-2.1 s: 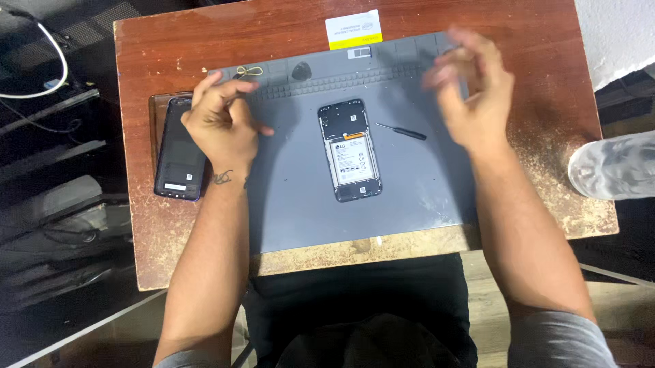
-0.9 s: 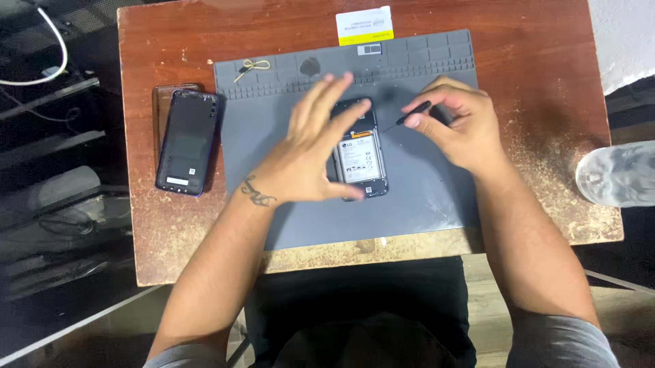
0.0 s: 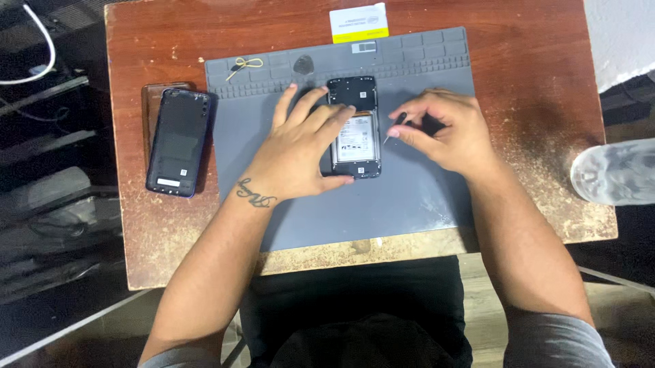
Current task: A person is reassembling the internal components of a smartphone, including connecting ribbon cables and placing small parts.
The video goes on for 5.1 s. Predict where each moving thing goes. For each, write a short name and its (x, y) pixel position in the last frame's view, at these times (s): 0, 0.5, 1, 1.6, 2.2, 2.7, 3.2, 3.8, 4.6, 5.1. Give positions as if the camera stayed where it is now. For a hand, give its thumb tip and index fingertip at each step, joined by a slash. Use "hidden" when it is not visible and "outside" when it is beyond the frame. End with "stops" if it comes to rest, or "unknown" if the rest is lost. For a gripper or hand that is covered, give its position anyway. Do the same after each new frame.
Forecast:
small black screwdriver: (397, 126) (393, 121) (388, 133) (390, 136) stops
left hand: (348, 183)/(351, 110) (352, 174)/(340, 89) (377, 150)/(375, 139) (379, 149)/(377, 144) (378, 149)/(378, 147) (377, 150)/(380, 146) (379, 150)/(381, 145) (383, 150)/(381, 144) stops
right hand: (388, 132)/(395, 118) (388, 123)/(392, 108) (381, 139)/(386, 123) (379, 143)/(386, 130) (378, 145)/(387, 133) (374, 152)/(386, 143) (376, 148)/(385, 141) (382, 140)/(389, 133) (384, 138)/(380, 138) (385, 140)/(386, 132)

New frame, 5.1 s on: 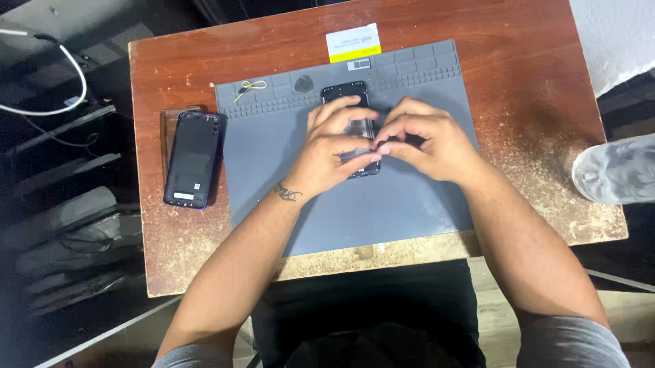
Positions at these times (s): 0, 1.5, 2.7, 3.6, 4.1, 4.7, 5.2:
small black screwdriver: (377, 147) (376, 147) (377, 147) (380, 142) (377, 144) (422, 95) (427, 96)
left hand: (379, 157)/(377, 151) (378, 158)/(374, 152) (379, 157)/(378, 151) (376, 157)/(376, 151) (378, 157)/(375, 151) (372, 159)/(365, 166) (374, 154)/(369, 157)
right hand: (377, 148)/(378, 140) (377, 147)/(376, 141) (377, 146)/(376, 143) (374, 146)/(379, 136) (375, 147)/(379, 139) (429, 81)/(423, 78) (434, 80)/(429, 85)

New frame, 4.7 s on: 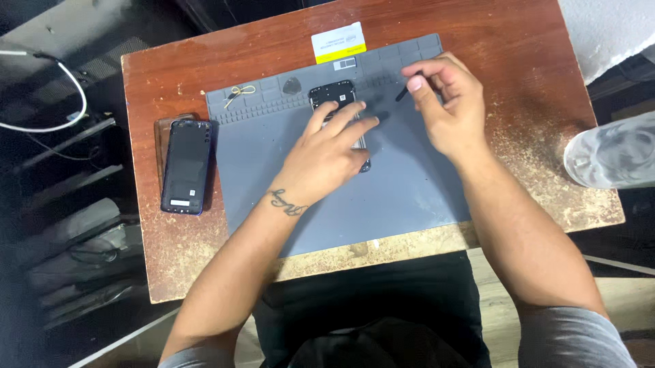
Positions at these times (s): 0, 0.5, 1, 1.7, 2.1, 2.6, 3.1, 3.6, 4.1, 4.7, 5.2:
opened smartphone with exposed battery: (339, 127) (343, 125) (340, 130) (329, 132) (325, 133) (325, 133) (325, 133) (334, 129) stops
small black screwdriver: (405, 90) (411, 91) (404, 101) (397, 113) (394, 109) (390, 102) (387, 96) (365, 157) stops
left hand: (362, 156)/(355, 163) (364, 151)/(359, 155) (344, 127)/(346, 128) (331, 125)/(337, 114) (288, 104)/(289, 97) (285, 103)/(282, 90) (293, 108)/(287, 88) (363, 160)/(364, 155) (365, 161)/(367, 159) stops
right hand: (412, 76)/(405, 73) (417, 75)/(412, 80) (357, 133)/(362, 128) (377, 108)/(383, 108) (381, 79)/(383, 75) (380, 75)/(381, 72) (381, 102)/(375, 91) (360, 164)/(366, 149) (359, 159)/(370, 151) stops

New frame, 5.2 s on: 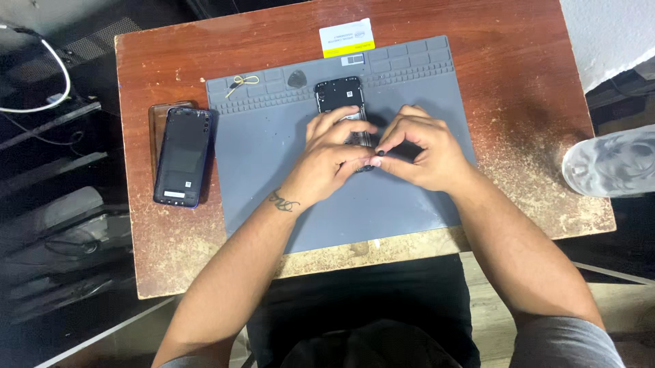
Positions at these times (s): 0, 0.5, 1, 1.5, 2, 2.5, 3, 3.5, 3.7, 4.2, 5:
right hand: (370, 158)/(381, 153) (366, 161)/(376, 153) (368, 160)/(377, 153) (367, 159)/(378, 151) (368, 162)/(377, 153) (378, 158)/(371, 157) (371, 162)/(376, 152) (376, 160)/(371, 162) (371, 165)/(378, 151) (366, 172)/(371, 153) (369, 159)/(375, 157)

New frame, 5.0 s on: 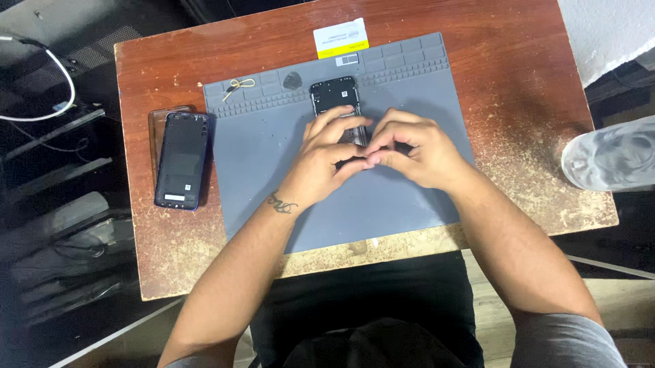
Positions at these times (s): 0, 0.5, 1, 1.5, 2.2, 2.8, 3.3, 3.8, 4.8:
small black screwdriver: (367, 156) (372, 155) (372, 151) (375, 151) (411, 108) (402, 114) (404, 104) hidden hidden
left hand: (370, 166)/(370, 158) (370, 165)/(366, 157) (372, 164)/(368, 156) (371, 162)/(366, 156) (368, 160)/(358, 175) (372, 149)/(372, 153) (365, 150)/(361, 148) (356, 136)/(359, 140) (285, 93)/(287, 88)
right hand: (364, 158)/(370, 155) (364, 162)/(368, 151) (366, 158)/(373, 148) (365, 161)/(370, 143) (412, 95)/(413, 89) (398, 102)/(401, 95) (406, 105)/(397, 104) (365, 138)/(368, 135) (385, 74)/(384, 74)

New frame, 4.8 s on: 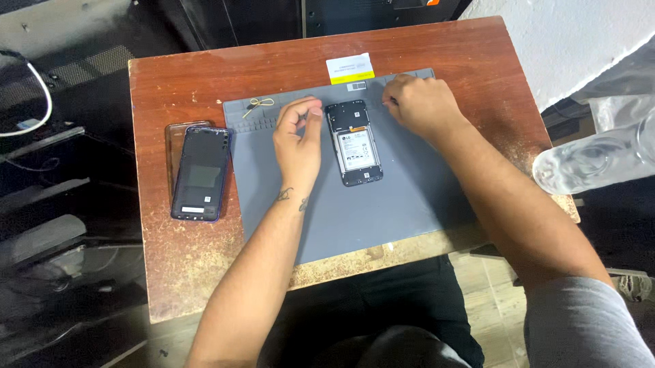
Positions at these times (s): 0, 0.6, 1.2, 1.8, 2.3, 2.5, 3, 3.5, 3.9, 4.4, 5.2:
opened smartphone with exposed battery: (354, 142) (354, 142) (361, 138) (368, 135) (366, 137) (365, 137) (362, 138) stops
small black screwdriver: hidden (415, 89) (391, 145) (392, 148) (384, 161) (384, 162) (384, 166) (387, 166) (385, 168) stops
left hand: (317, 109)/(318, 106) (316, 113)/(302, 91) (360, 129)/(350, 153) (358, 127)/(353, 155) (339, 136)/(350, 109) (360, 150)/(370, 149) (376, 175)/(377, 169) stops
right hand: (393, 99)/(392, 99) (423, 86)/(413, 86) (385, 149)/(396, 140) (386, 149)/(393, 143) (377, 167)/(382, 158) (375, 168)/(380, 161) (373, 171)/(380, 166) (373, 174)/(384, 168) (370, 176)/(386, 169) (368, 176)/(386, 169) (373, 175)/(381, 168)

